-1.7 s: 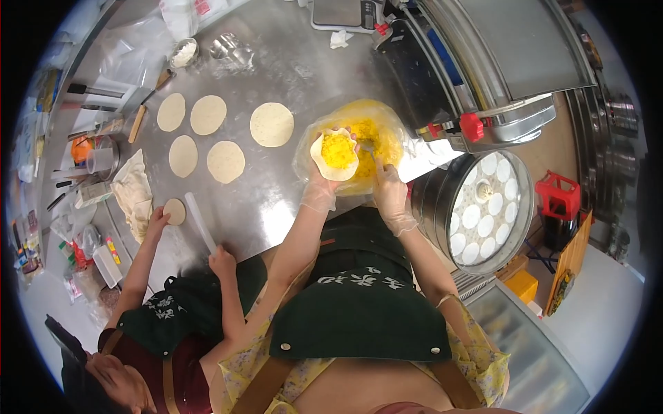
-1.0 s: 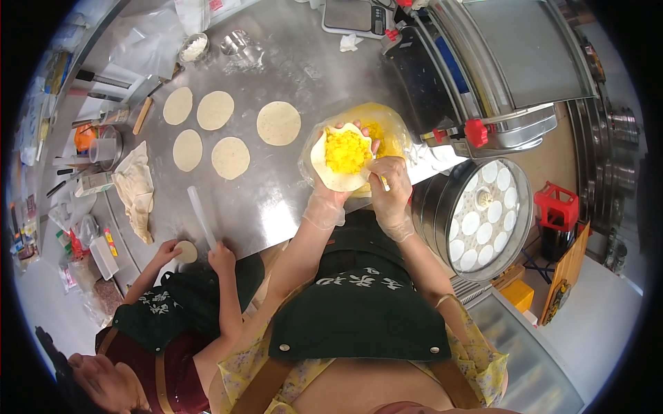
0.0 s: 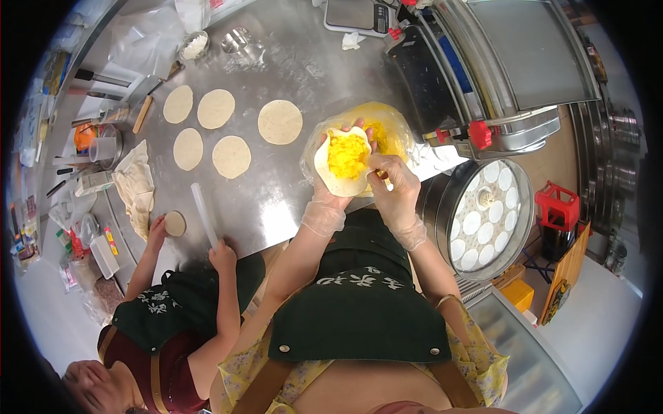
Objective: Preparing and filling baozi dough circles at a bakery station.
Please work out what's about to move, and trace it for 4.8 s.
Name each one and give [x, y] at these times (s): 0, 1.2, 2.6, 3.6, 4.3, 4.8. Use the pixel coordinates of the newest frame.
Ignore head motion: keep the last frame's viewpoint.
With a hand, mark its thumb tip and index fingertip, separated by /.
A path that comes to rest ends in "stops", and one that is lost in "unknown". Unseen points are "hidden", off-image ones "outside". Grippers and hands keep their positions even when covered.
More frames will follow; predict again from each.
dough wrapper with yellow filling (baozi): [344, 160] [352, 157] [351, 162] [354, 159] [353, 148] [353, 153]
left hand: [325, 135]/[346, 130] [340, 129]/[367, 128] [364, 151]/[363, 144] [367, 150]/[369, 147] [362, 155]/[359, 134] [359, 151]/[358, 138]
right hand: [374, 172]/[374, 162] [380, 161]/[380, 147] [372, 167]/[370, 155] stops

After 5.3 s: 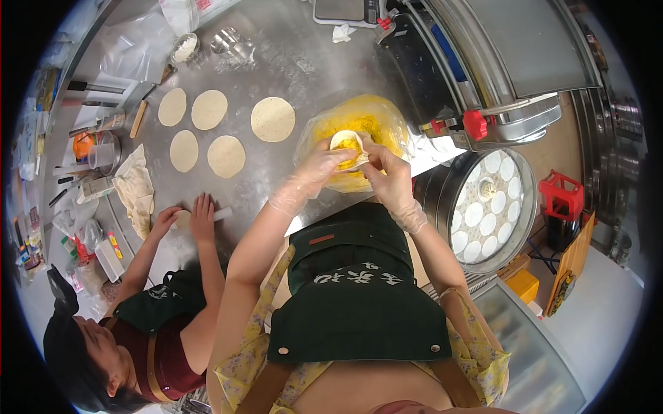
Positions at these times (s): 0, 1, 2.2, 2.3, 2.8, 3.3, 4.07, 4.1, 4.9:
left hand: [356, 150]/[358, 140] [347, 141]/[350, 125] [351, 154]/[359, 137] [352, 155]/[360, 136] [354, 149]/[354, 129] [350, 150]/[357, 132] [353, 150]/[359, 131] [353, 150]/[359, 131] [331, 130]/[361, 133]

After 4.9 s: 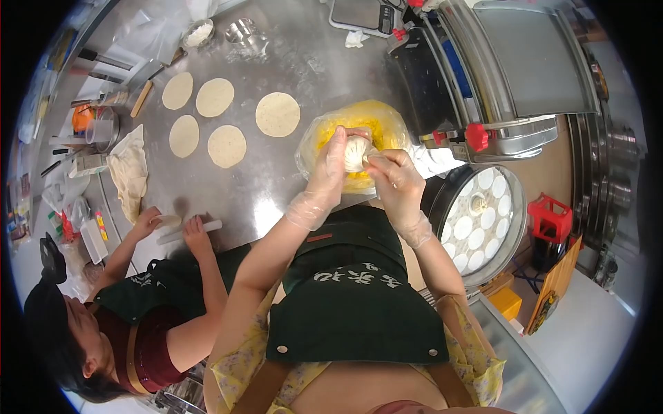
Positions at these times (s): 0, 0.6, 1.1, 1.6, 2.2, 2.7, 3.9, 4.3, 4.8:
dough wrapper with yellow filling (baozi): [356, 153] [375, 171] [371, 161] [356, 178] [309, 226] [296, 204] [297, 201] stops
left hand: [339, 129]/[366, 135] [359, 132]/[397, 147] [338, 160]/[372, 133] [330, 195]/[353, 155] [271, 216]/[306, 199] [276, 219]/[280, 190] [272, 220]/[273, 188] [276, 220]/[284, 189] [278, 216]/[287, 186]
right hand: [370, 170]/[374, 157] [387, 180]/[386, 164] [378, 175]/[390, 153] [364, 191]/[375, 175] [304, 242]/[299, 210] [302, 212]/[309, 179] [309, 211]/[309, 176] [306, 221]/[304, 179] [314, 204]/[310, 178]

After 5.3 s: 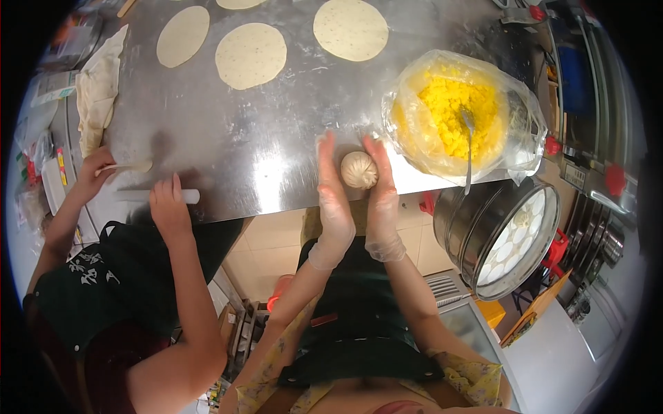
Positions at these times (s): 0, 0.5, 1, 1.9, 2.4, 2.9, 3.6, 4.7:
dough wrapper with yellow filling (baozi): [358, 170] [364, 167] [364, 167] [364, 167] [364, 167] [364, 167] [364, 167] [506, 252]
left hand: [330, 196]/[333, 141] [304, 177]/[294, 140] [303, 160]/[284, 138] [302, 162]/[283, 141] [367, 191]/[344, 158] [365, 179]/[358, 175] [334, 161]/[314, 138] [284, 138]/[277, 124]
right hand: [391, 172]/[379, 137] [394, 194]/[409, 167] [444, 128]/[452, 112] [438, 123]/[447, 107] [422, 154]/[431, 144] [381, 186]/[373, 170] [383, 192]/[386, 159] [496, 254]/[513, 247]

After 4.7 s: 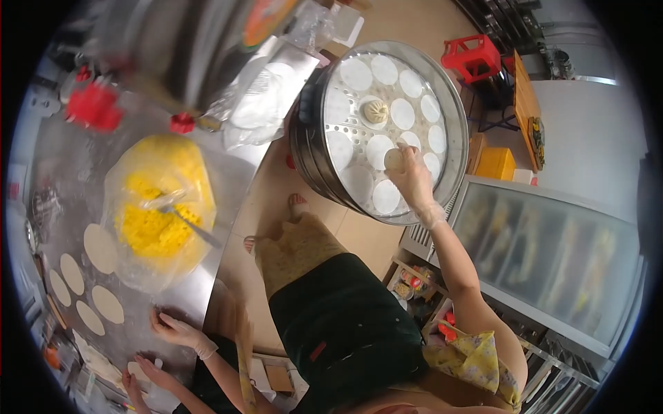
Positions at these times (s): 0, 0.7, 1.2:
dough wrapper with yellow filling (baozi): [395, 160] [378, 154] [378, 154]
left hand: [160, 316]/[153, 311] [166, 321]/[158, 318] [172, 305]/[155, 303]
right hand: [387, 175]/[395, 148] [387, 169]/[393, 146] [114, 270]/[104, 255]

